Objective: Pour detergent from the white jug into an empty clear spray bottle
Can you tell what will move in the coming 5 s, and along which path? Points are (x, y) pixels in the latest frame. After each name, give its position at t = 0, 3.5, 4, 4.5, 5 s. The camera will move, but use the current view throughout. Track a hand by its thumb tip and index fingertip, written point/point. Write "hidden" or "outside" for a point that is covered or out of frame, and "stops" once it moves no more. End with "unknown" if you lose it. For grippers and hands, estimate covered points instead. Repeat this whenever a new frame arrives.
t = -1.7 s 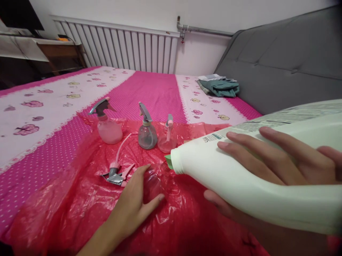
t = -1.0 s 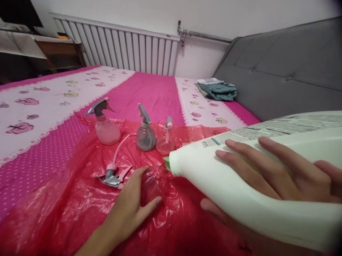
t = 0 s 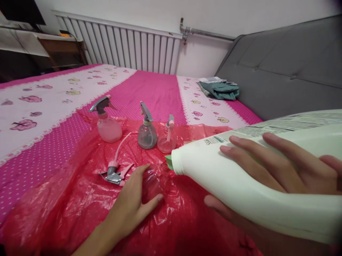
white detergent jug: (267, 171) (261, 168) stops
right hand: (212, 185)/(227, 145) (222, 179)/(224, 145) (232, 170)/(223, 146) (228, 169)/(224, 147) (220, 174)/(224, 146)

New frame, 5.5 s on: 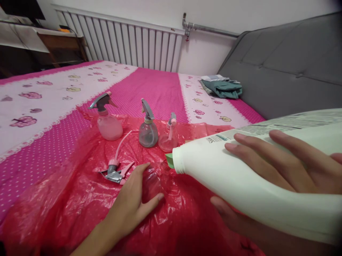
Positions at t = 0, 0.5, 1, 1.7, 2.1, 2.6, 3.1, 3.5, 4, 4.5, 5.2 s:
right hand: (232, 173)/(230, 146) (231, 178)/(230, 147) (232, 177)/(229, 146) (228, 175)/(230, 146) (227, 172)/(231, 146) (227, 174)/(229, 145) (227, 175)/(230, 146) (228, 171)/(229, 146) (229, 174)/(231, 145) (233, 163)/(234, 131) (230, 169)/(228, 145)

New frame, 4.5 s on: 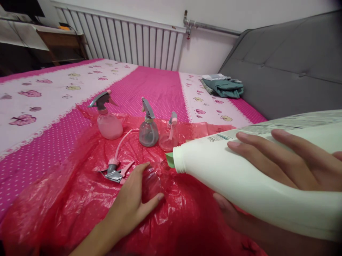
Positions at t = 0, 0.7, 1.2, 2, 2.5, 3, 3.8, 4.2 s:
right hand: (236, 164)/(238, 130) (233, 170)/(231, 146) (235, 172)/(232, 144) (230, 175)/(232, 145) (236, 173)/(232, 143) stops

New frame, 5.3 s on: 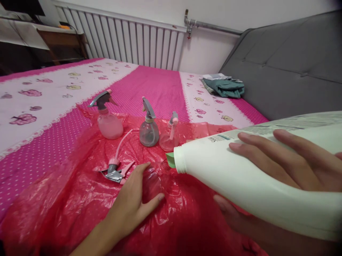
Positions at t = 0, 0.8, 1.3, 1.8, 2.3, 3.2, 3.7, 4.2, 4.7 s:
right hand: (228, 177)/(234, 146) (231, 178)/(234, 147) (233, 177)/(232, 147) (235, 170)/(237, 142) (231, 174)/(234, 147) (232, 171)/(234, 146) (242, 167)/(247, 136) (232, 175)/(234, 146) (230, 177)/(234, 146)

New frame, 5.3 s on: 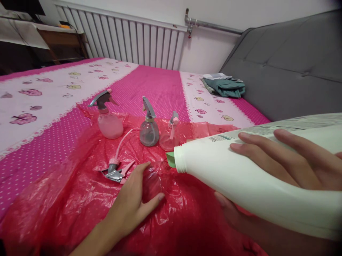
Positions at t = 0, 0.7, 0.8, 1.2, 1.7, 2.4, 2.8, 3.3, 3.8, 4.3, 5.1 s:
right hand: (232, 173)/(235, 146) (232, 171)/(235, 147) (232, 172)/(235, 147) (228, 176)/(234, 148) (239, 162)/(244, 133) (253, 163)/(261, 132) (229, 171)/(233, 146) (232, 172)/(235, 146) (230, 172)/(235, 146) (235, 171)/(239, 142) (235, 168)/(240, 138)

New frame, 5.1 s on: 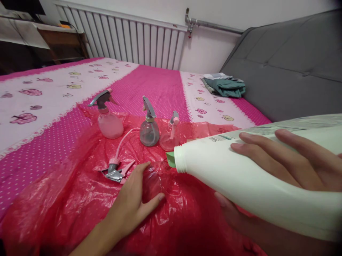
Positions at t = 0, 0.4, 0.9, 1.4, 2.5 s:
right hand: (236, 168)/(241, 139) (244, 166)/(250, 133) (239, 161)/(245, 129) (235, 172)/(236, 146) (232, 179)/(237, 146)

